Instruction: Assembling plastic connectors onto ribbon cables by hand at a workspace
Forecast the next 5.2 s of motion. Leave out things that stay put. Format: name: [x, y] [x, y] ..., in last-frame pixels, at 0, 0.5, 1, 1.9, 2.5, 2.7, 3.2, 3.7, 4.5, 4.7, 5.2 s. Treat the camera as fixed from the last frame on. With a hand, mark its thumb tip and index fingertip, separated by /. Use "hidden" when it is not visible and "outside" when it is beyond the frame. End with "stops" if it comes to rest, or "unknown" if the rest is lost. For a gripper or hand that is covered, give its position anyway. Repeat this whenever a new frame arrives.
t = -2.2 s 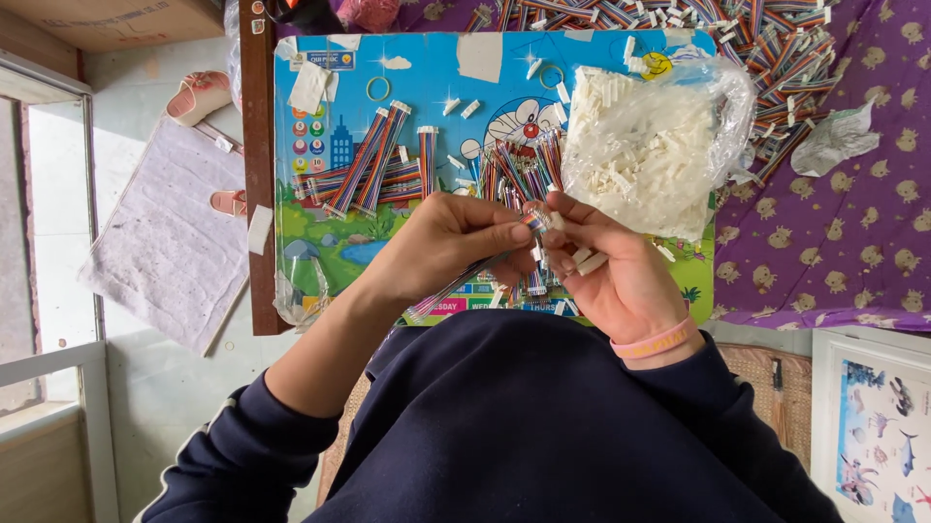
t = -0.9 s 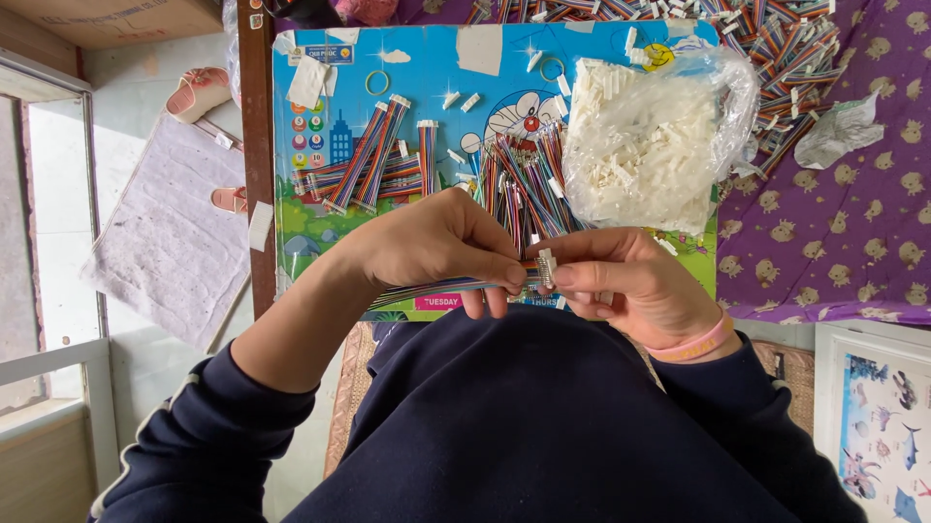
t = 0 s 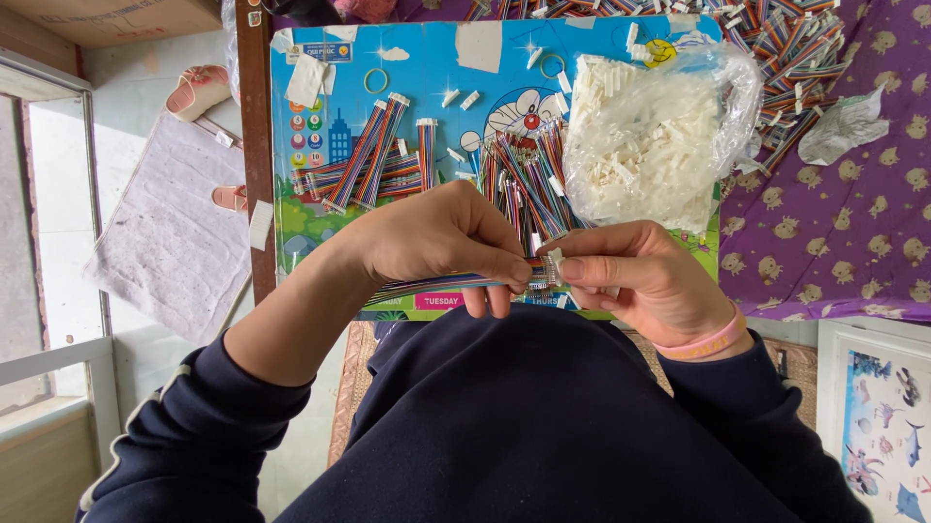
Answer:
multicolored ribbon cable: [451, 280] [455, 275] [453, 278] [526, 257] [523, 237] [521, 233] [388, 173] stops
multicolored ribbon cable: hidden hidden hidden hidden hidden hidden [534, 196] [553, 150] [513, 272] [504, 270] [501, 257]
white plastic connector: [554, 266] [554, 262] [550, 262] [545, 243] [539, 231] [533, 227] [410, 119] stops
left hand: [526, 282]/[530, 291] [528, 279]/[531, 287] [526, 280]/[529, 285] [518, 256]/[519, 285] [513, 241]/[509, 264] [514, 239]/[499, 257] [474, 182]/[475, 160] [566, 220]/[574, 239] [584, 228]/[583, 249] [569, 222]/[569, 245] [555, 222]/[554, 240]
right hand: [567, 275]/[548, 250] [566, 268]/[547, 244] [563, 266]/[544, 247] [543, 248]/[540, 235] [536, 236]/[533, 230] [530, 231]/[527, 225] [541, 239]/[563, 235] [552, 238]/[544, 247] [595, 188]/[578, 202] [585, 190]/[569, 215] [585, 182]/[572, 219]

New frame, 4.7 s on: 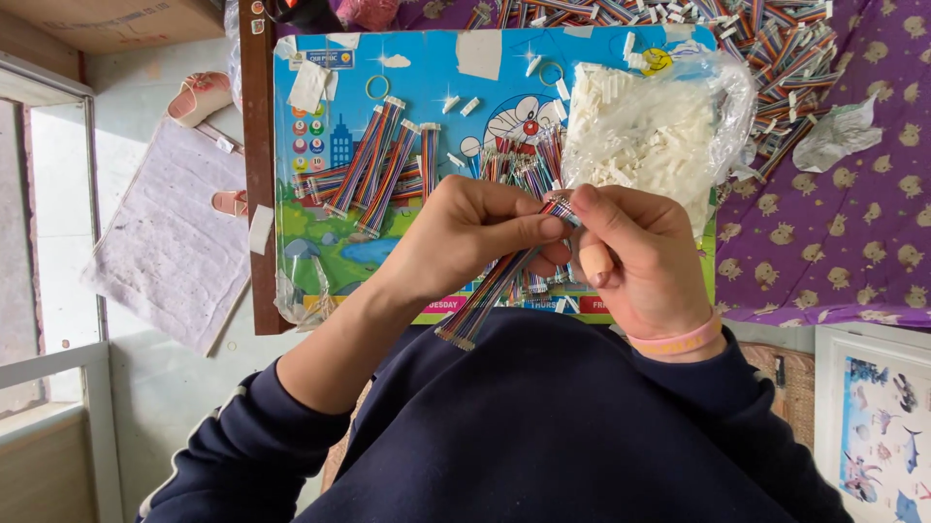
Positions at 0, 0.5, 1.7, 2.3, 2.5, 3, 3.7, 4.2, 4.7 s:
multicolored ribbon cable: [502, 273] [499, 261] [475, 290] [455, 299] [452, 302] [451, 299] [451, 300] [529, 274] [526, 276]
white plastic connector: hidden hidden [554, 256] [553, 274] [552, 275] [548, 274] [548, 274] [545, 266] [539, 264]
left hand: [565, 226]/[565, 248] [552, 227]/[551, 244] [540, 275]/[540, 280] [527, 295]/[527, 299] [525, 298]/[525, 301] [525, 294]/[525, 300] [527, 289]/[523, 299] [529, 284]/[524, 300] [513, 280]/[513, 303]
right hand: [581, 196]/[566, 220] [581, 188]/[568, 224] [564, 261]/[550, 236] [568, 278]/[549, 260] [566, 278]/[547, 262] [560, 277]/[543, 260] [556, 278]/[545, 265] [542, 277]/[543, 265] [532, 274]/[536, 265]

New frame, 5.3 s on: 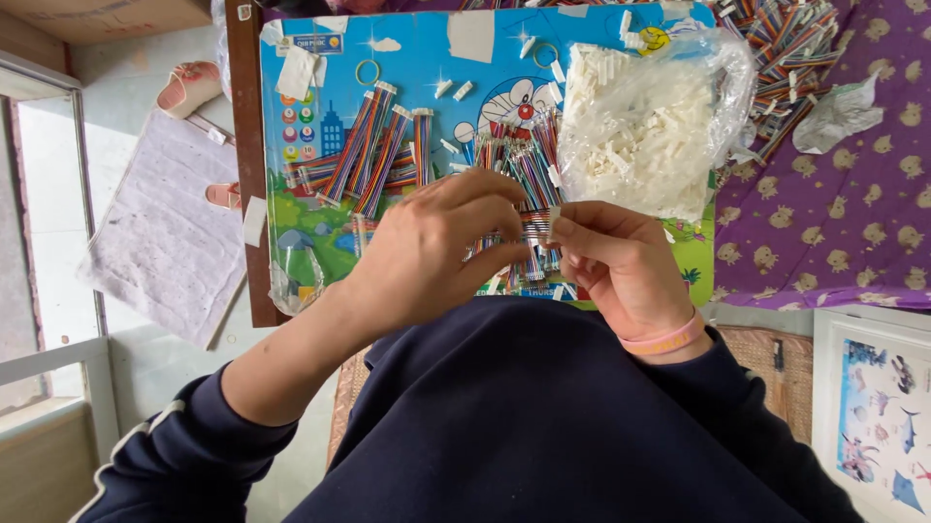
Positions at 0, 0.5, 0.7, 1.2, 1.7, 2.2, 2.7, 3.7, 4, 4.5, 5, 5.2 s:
multicolored ribbon cable: [480, 240] [454, 209] [453, 204] [455, 217] [479, 233] [477, 233] [418, 198] [374, 169] stops
multicolored ribbon cable: hidden hidden hidden hidden hidden hidden hidden [554, 187] [546, 203] [518, 175] [512, 266] [507, 269]
white plastic connector: [554, 224] [563, 215] [563, 214] [565, 218] [555, 231] [545, 234] [493, 193] [390, 113] stops
left hand: [527, 246]/[513, 241] [543, 223]/[532, 229] [542, 229]/[542, 218] [520, 220]/[521, 226] [536, 227]/[532, 206] [516, 223]/[513, 238] [481, 185]/[485, 196] [550, 231]/[564, 236] [538, 201]/[580, 188] [538, 162]/[553, 190] [591, 213]/[554, 253] [577, 220]/[576, 243]
right hand: [554, 224]/[550, 220] [568, 214]/[580, 221] [573, 210]/[581, 223] [571, 219]/[569, 212] [561, 232]/[557, 227] [546, 239]/[541, 232] [534, 211]/[530, 219] [573, 241]/[557, 254] [576, 275]/[584, 290] [541, 278]/[556, 298] [588, 181]/[580, 212] [587, 182]/[564, 185]

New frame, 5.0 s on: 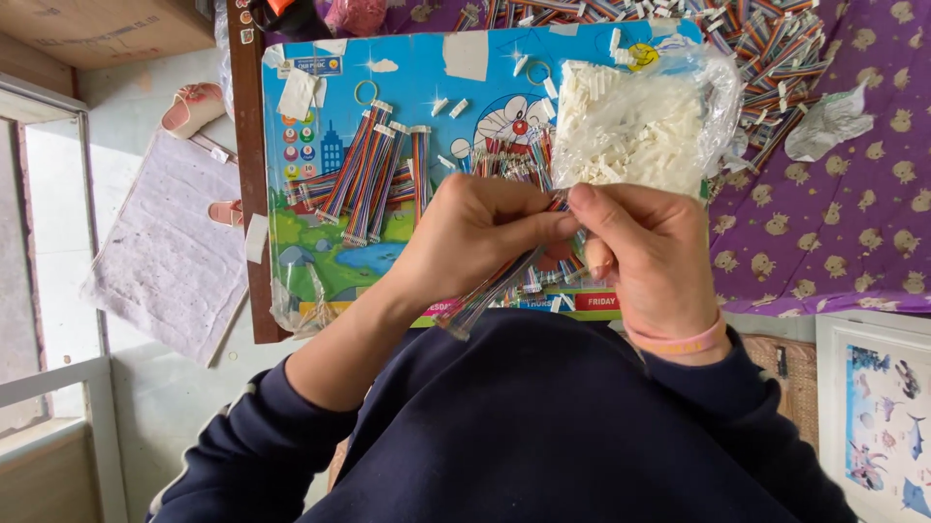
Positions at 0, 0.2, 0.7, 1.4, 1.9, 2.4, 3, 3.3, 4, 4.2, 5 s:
multicolored ribbon cable: [503, 276] [495, 278] [483, 264] [468, 293] [480, 290] [449, 292] [449, 288] [449, 287] [526, 267] [528, 265] [386, 181]
white plastic connector: hidden hidden hidden [542, 239] [539, 252] [551, 268] [547, 269] [545, 266] [540, 260] [542, 256] [474, 196]
left hand: [578, 223]/[543, 262] [564, 230]/[564, 252] [541, 213]/[549, 226] [538, 278]/[543, 283] [541, 282]/[544, 291] [523, 290]/[523, 294] [519, 290]/[523, 295] [522, 282]/[521, 291] [527, 274]/[523, 293] [512, 271]/[517, 299] [424, 170]/[424, 166]
right hand: [575, 192]/[568, 222] [574, 193]/[553, 196] [585, 201]/[550, 164] [552, 252]/[538, 221] [552, 268]/[538, 247] [568, 276]/[552, 257] [560, 274]/[546, 257] [554, 272]/[543, 256] [539, 270]/[538, 258] [540, 266]/[537, 255] [583, 242]/[585, 244]

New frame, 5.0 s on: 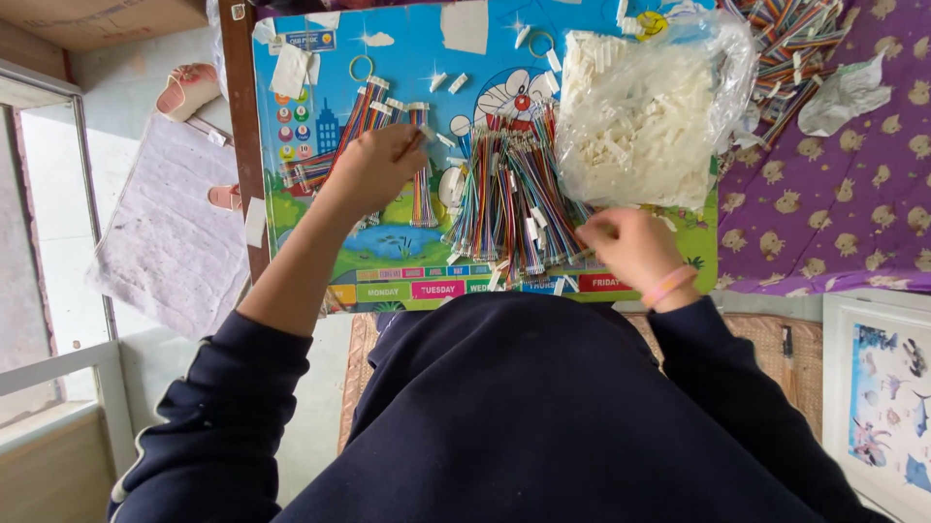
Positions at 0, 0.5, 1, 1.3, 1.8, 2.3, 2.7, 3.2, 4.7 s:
multicolored ribbon cable: [560, 196] [542, 175] [550, 140] [514, 158] [504, 267] [500, 271] [489, 267] [487, 258] [462, 288]
white plastic connector: [471, 174] [431, 138] stops
left hand: [420, 151]/[421, 147] [545, 215]/[561, 231] [573, 214]/[559, 245] [526, 134]/[544, 159] [569, 212]/[563, 240] [574, 217]/[572, 240] [562, 207]/[560, 230] [556, 211]/[554, 231] [537, 291]/[535, 291]
right hand: [586, 223]/[588, 225] [588, 212]/[575, 230] [548, 234]/[549, 263] [527, 265]/[541, 301] [568, 179]/[560, 192] [562, 160]/[564, 210] [565, 163]/[589, 230] [565, 164]/[588, 241] [567, 262]/[544, 245]

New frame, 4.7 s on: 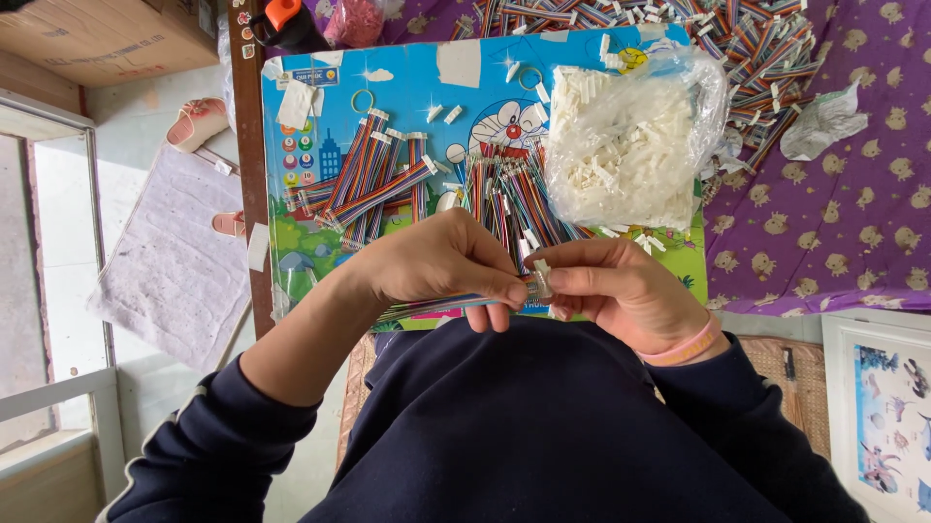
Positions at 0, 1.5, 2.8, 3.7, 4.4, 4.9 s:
multicolored ribbon cable: [454, 302] [448, 302] [446, 293] [514, 285] [523, 262] [511, 251]
white plastic connector: [543, 275] [544, 284] [542, 274] [528, 276] [537, 253] [525, 243]
left hand: [524, 304]/[523, 304] [519, 309]/[526, 309] [527, 284]/[525, 289] [508, 288]/[511, 307] [522, 260]/[524, 287] [511, 256]/[492, 274]
right hand: [555, 278]/[533, 262] [556, 293]/[536, 274] [548, 270]/[541, 258] [524, 279]/[526, 270] [530, 262]/[530, 252] [521, 253]/[520, 239]

